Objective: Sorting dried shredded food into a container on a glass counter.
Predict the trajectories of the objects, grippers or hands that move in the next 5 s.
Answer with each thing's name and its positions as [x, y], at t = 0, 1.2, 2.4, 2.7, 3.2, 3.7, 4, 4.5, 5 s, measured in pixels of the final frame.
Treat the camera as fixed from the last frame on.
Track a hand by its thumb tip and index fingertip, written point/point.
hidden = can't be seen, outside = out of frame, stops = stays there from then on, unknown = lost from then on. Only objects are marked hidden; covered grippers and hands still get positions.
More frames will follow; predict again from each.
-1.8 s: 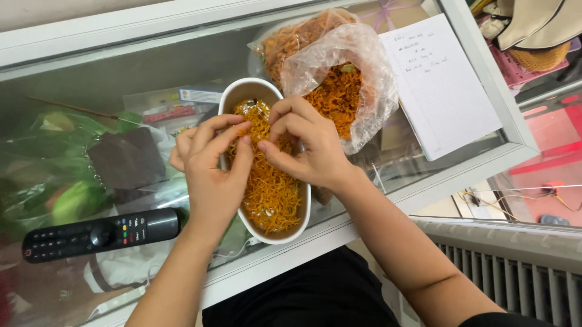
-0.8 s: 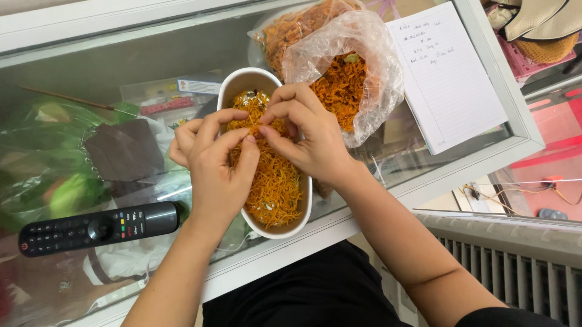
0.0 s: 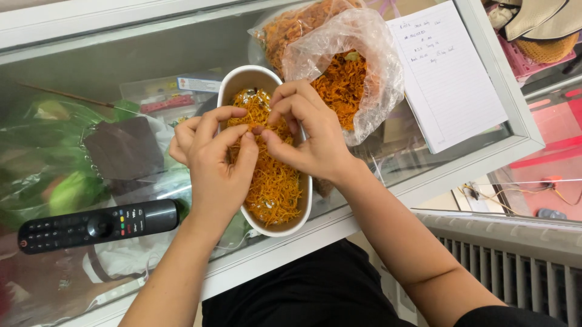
orange dried food shred: hidden hidden hidden [346, 106] [282, 122] [264, 123] [252, 127] [216, 119] [256, 125]
left hand: [254, 140]/[255, 134] [254, 133]/[250, 127] [265, 138]/[263, 134] [263, 143]/[263, 134] [269, 143]/[260, 130] [255, 137]/[253, 130] [249, 136]/[246, 130] [219, 124]/[219, 124] [253, 131]/[247, 126]
right hand: [268, 131]/[275, 117] [261, 133]/[266, 125] [327, 131]/[333, 119] [348, 116]/[352, 103] [298, 126]/[302, 113] [289, 119]/[293, 113] [295, 116]/[298, 111] [290, 132]/[293, 126] [270, 142]/[279, 132]

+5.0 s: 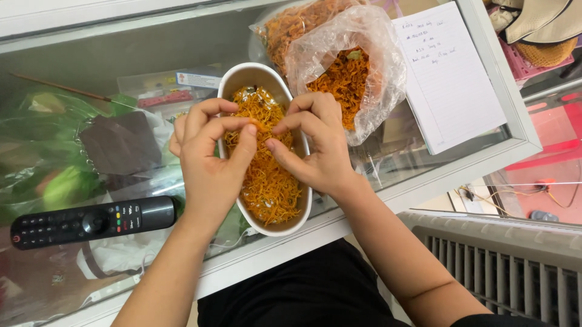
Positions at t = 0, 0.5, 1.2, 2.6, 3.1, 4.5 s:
orange dried food shred: [258, 125] [271, 134] [259, 133] [262, 134] [263, 130] [265, 135]
left hand: [255, 132]/[249, 127] [265, 144]/[261, 139] [260, 139]/[253, 138] [253, 136]/[244, 136] [263, 142]/[260, 132] [265, 147]/[259, 141]
right hand: [272, 143]/[282, 133] [282, 129]/[286, 125] [280, 140]/[286, 134] [272, 143]/[278, 135] [272, 137]/[277, 131] [270, 142]/[273, 132]

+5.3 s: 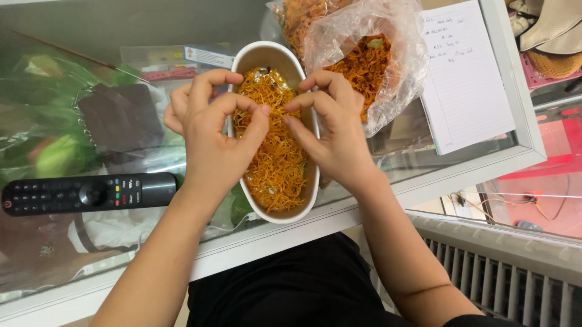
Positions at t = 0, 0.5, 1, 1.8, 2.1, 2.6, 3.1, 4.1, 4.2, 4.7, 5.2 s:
orange dried food shred: hidden [277, 145] [276, 112] [298, 118] [278, 139] [281, 118] [293, 125] [286, 112] [279, 117] [275, 119] [276, 124]
left hand: [266, 114]/[255, 116] [260, 112]/[258, 108] [271, 121]/[263, 115] [259, 109]/[263, 119] [253, 106]/[261, 121] [276, 124]/[273, 129] [254, 106]/[248, 110] [262, 123]/[266, 118] [268, 128]/[267, 120] [267, 125]/[266, 119] [271, 134]/[266, 128]
right hand: [287, 126]/[294, 116] [285, 157]/[285, 145] [281, 121]/[285, 111] [306, 116]/[308, 115] [278, 143]/[283, 142] [285, 121]/[289, 116] [294, 131]/[300, 131] [291, 119]/[293, 113] [289, 118]/[292, 113] [284, 124]/[288, 117] [283, 129]/[286, 120]

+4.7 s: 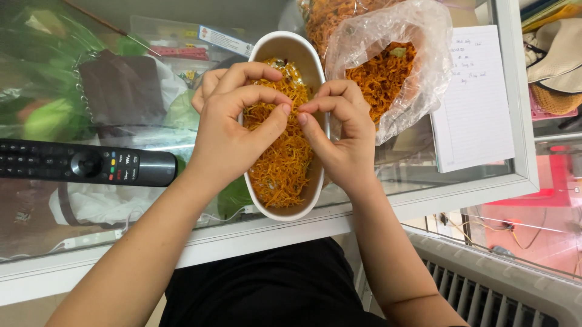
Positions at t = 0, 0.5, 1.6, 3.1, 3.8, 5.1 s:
orange dried food shred: hidden hidden hidden hidden [294, 117] [315, 120]
left hand: [286, 115]/[286, 109] [288, 125]/[284, 118] [288, 132]/[284, 124] [282, 108]/[277, 104] [274, 111]/[285, 112] [304, 122]/[300, 117]
right hand: [301, 117]/[307, 111] [299, 122]/[305, 113] [296, 128]/[304, 121] [286, 151]/[296, 144] [302, 129]/[308, 126] [340, 130]/[337, 132]

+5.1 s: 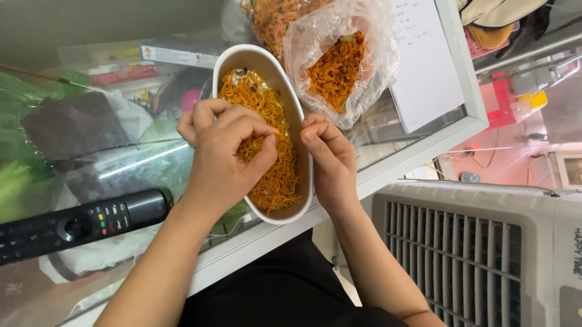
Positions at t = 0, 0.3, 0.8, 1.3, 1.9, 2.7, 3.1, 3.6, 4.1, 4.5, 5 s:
orange dried food shred: [284, 137] [284, 136] [281, 135] [296, 133] [284, 133] [272, 143] [270, 149] [274, 140] [273, 141] [273, 144] [275, 138]
left hand: [274, 141]/[270, 137] [279, 148]/[275, 140] [272, 139]/[266, 138] [259, 138]/[254, 140] [273, 149]/[270, 138] [266, 154]/[260, 147] [268, 155]/[259, 147] [267, 148]/[262, 142] [268, 149]/[265, 144] [268, 155]/[265, 148] [268, 147]/[265, 140]
right hand: [309, 136]/[306, 137] [287, 143]/[293, 134] [295, 138]/[286, 134] [306, 135]/[299, 129] [298, 132]/[286, 132] [278, 153]/[279, 140] [297, 131]/[298, 128] [281, 147]/[282, 140] [278, 149]/[282, 140] [272, 150]/[278, 142] [280, 149]/[282, 136]

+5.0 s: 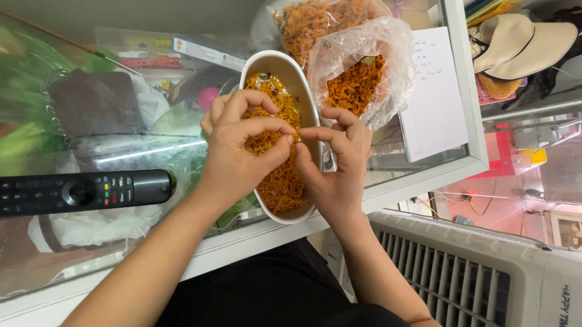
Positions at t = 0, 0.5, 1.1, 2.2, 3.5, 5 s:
orange dried food shred: [296, 137] [298, 140] [321, 128] [317, 128] [296, 141] [296, 142]
left hand: [289, 145]/[288, 137] [293, 148]/[289, 143] [287, 140]/[278, 136] [280, 134]/[276, 130] [286, 148]/[283, 140] [288, 150]/[283, 145]
right hand: [298, 149]/[304, 136] [302, 143]/[306, 139] [331, 128]/[327, 129] [317, 134]/[321, 129] [302, 148]/[306, 142] [302, 147]/[306, 140]

